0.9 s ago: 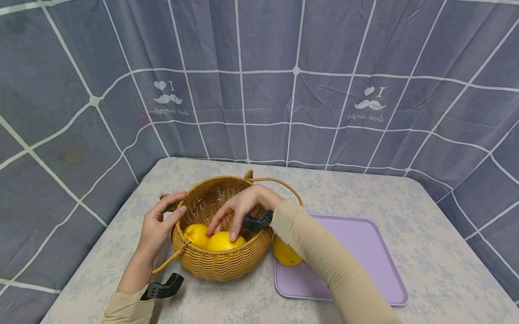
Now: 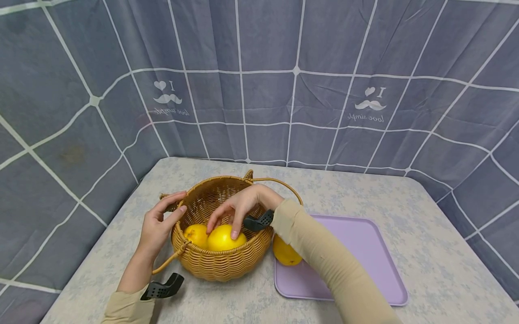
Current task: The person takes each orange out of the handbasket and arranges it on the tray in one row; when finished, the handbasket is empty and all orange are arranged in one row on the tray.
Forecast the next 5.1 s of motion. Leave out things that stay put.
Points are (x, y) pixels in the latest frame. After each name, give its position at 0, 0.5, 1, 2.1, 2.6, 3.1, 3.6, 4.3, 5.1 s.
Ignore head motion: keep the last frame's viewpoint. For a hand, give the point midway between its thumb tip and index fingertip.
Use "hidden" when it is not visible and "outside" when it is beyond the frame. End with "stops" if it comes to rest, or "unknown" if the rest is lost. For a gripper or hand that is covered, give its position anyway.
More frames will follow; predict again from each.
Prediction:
yellow orange: (225, 239) (228, 238) (217, 227) (296, 193) (334, 206) (352, 220) (356, 231) (354, 242) (351, 249)
right hand: (217, 235) (220, 236) (212, 218) (294, 186) (335, 200) (353, 216) (356, 227) (349, 239) (346, 246)

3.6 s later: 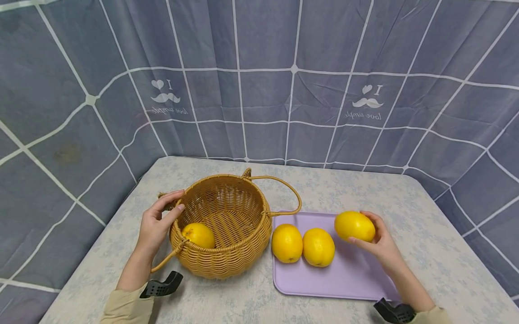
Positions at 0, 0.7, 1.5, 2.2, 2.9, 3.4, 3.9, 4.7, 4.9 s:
yellow orange: (354, 228) (352, 239) (349, 246) stops
right hand: (354, 224) (347, 236) (345, 244) (343, 246) (348, 240) (349, 210) (323, 179) (256, 149) (241, 146)

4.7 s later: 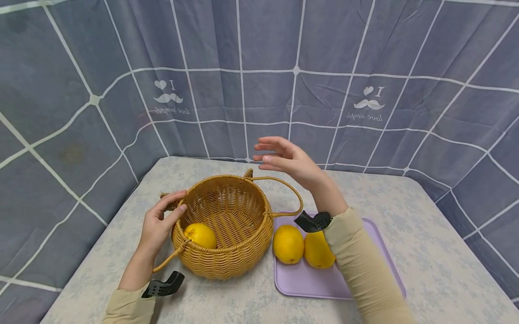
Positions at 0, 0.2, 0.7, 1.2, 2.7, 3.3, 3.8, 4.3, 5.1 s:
yellow orange: (200, 237) (200, 237) (200, 237) (200, 237) (200, 237) (199, 236) (202, 239) (204, 240) (209, 231)
right hand: (259, 150) (243, 147) (210, 146) (191, 160) (193, 218) (193, 232) (195, 241) (198, 244) (201, 230)

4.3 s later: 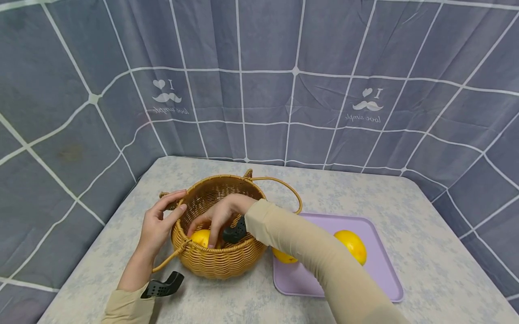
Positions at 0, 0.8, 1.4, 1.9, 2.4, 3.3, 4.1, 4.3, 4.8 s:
yellow orange: (204, 240) (208, 232) (206, 222) (221, 208) (255, 198) (328, 200) (369, 217) (376, 220) (382, 232)
right hand: (197, 245) (200, 231) (201, 217) (221, 203) (258, 194) (333, 200) (374, 220) (379, 222) (383, 232)

